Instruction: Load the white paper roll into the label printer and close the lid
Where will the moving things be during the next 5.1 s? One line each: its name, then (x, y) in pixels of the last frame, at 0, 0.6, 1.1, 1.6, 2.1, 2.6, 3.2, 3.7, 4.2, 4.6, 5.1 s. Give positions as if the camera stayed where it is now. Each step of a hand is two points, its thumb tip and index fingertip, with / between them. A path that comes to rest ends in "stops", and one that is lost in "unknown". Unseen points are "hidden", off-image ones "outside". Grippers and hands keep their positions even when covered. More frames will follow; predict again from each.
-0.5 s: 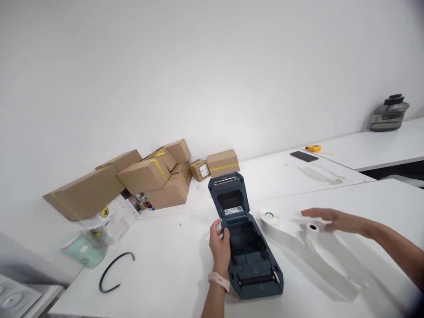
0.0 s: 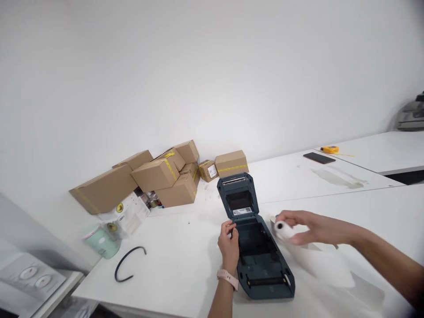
dark teal label printer: (255, 241) (255, 241) (255, 241) (255, 241) (255, 241) (254, 240) (258, 250) (258, 255) stops
small white paper roll with black core: (283, 231) (251, 237) (251, 238) (255, 249) (256, 249) (255, 249) hidden hidden hidden hidden hidden
left hand: (234, 230)/(233, 223) (237, 232)/(240, 228) (237, 238)/(242, 230) (261, 281)/(270, 283) (267, 300)/(277, 304) (270, 311)/(280, 308) (268, 312)/(278, 311) outside/(264, 301) (245, 265)/(235, 254) (242, 270)/(231, 259) (275, 300)/outside
right hand: (282, 241)/(276, 233) (257, 246)/(252, 245) (247, 243)/(244, 236) (256, 252)/(253, 247) (255, 251)/(251, 247) (242, 176)/(237, 174) (273, 241)/(261, 233) (281, 261)/(280, 245) (282, 266)/(278, 249) (288, 268)/(282, 247) (295, 271)/(281, 254)

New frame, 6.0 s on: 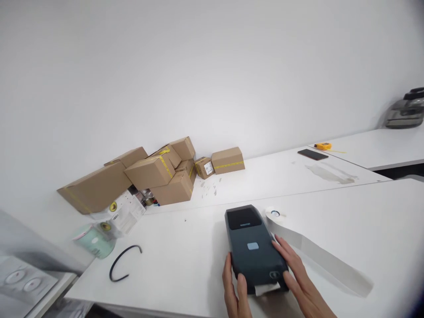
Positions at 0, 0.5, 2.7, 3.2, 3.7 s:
dark teal label printer: (253, 246) (253, 237) stops
small white paper roll with black core: hidden (247, 239) hidden (307, 229) hidden
large white label roll with blue core: (275, 218) (275, 218) (275, 218) (275, 218) (270, 208)
left hand: (235, 270)/(229, 255) (227, 235)/(225, 227) (236, 226)/(226, 215) (236, 226)/(227, 217) (233, 226)/(224, 216)
right hand: (281, 270)/(272, 243) (253, 187)/(245, 178) unknown

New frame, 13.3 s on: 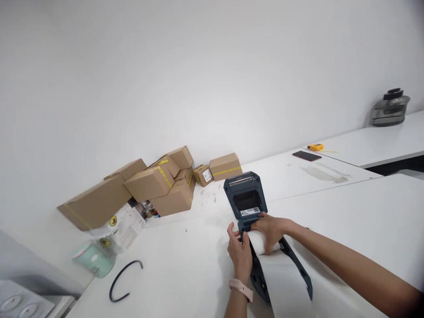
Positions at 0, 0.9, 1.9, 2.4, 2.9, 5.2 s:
dark teal label printer: (263, 243) (263, 243) (263, 243) (263, 243) (263, 243) (270, 255)
small white paper roll with black core: (309, 233) (309, 233) (277, 240) (264, 243) (264, 242) hidden
large white label roll with blue core: (261, 242) (279, 195) (278, 202) stops
left hand: (242, 232)/(234, 224) (243, 231)/(234, 225) (243, 233)/(241, 227) (249, 235)/(249, 229) (259, 263)/(262, 246) unknown
right hand: (268, 255)/(253, 237) (276, 200)/(282, 191) unknown

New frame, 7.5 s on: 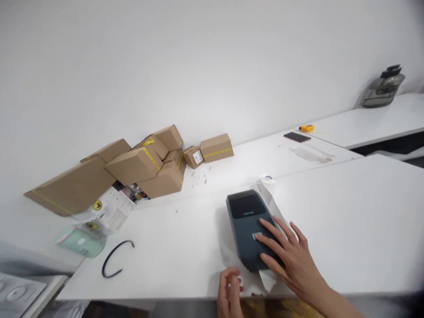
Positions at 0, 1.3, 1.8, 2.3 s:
small white paper roll with black core: hidden (253, 230) (253, 232) (302, 206)
right hand: (265, 255)/(258, 240) (251, 214)/(250, 220) (252, 229)/(253, 228) (304, 210)/(297, 203)

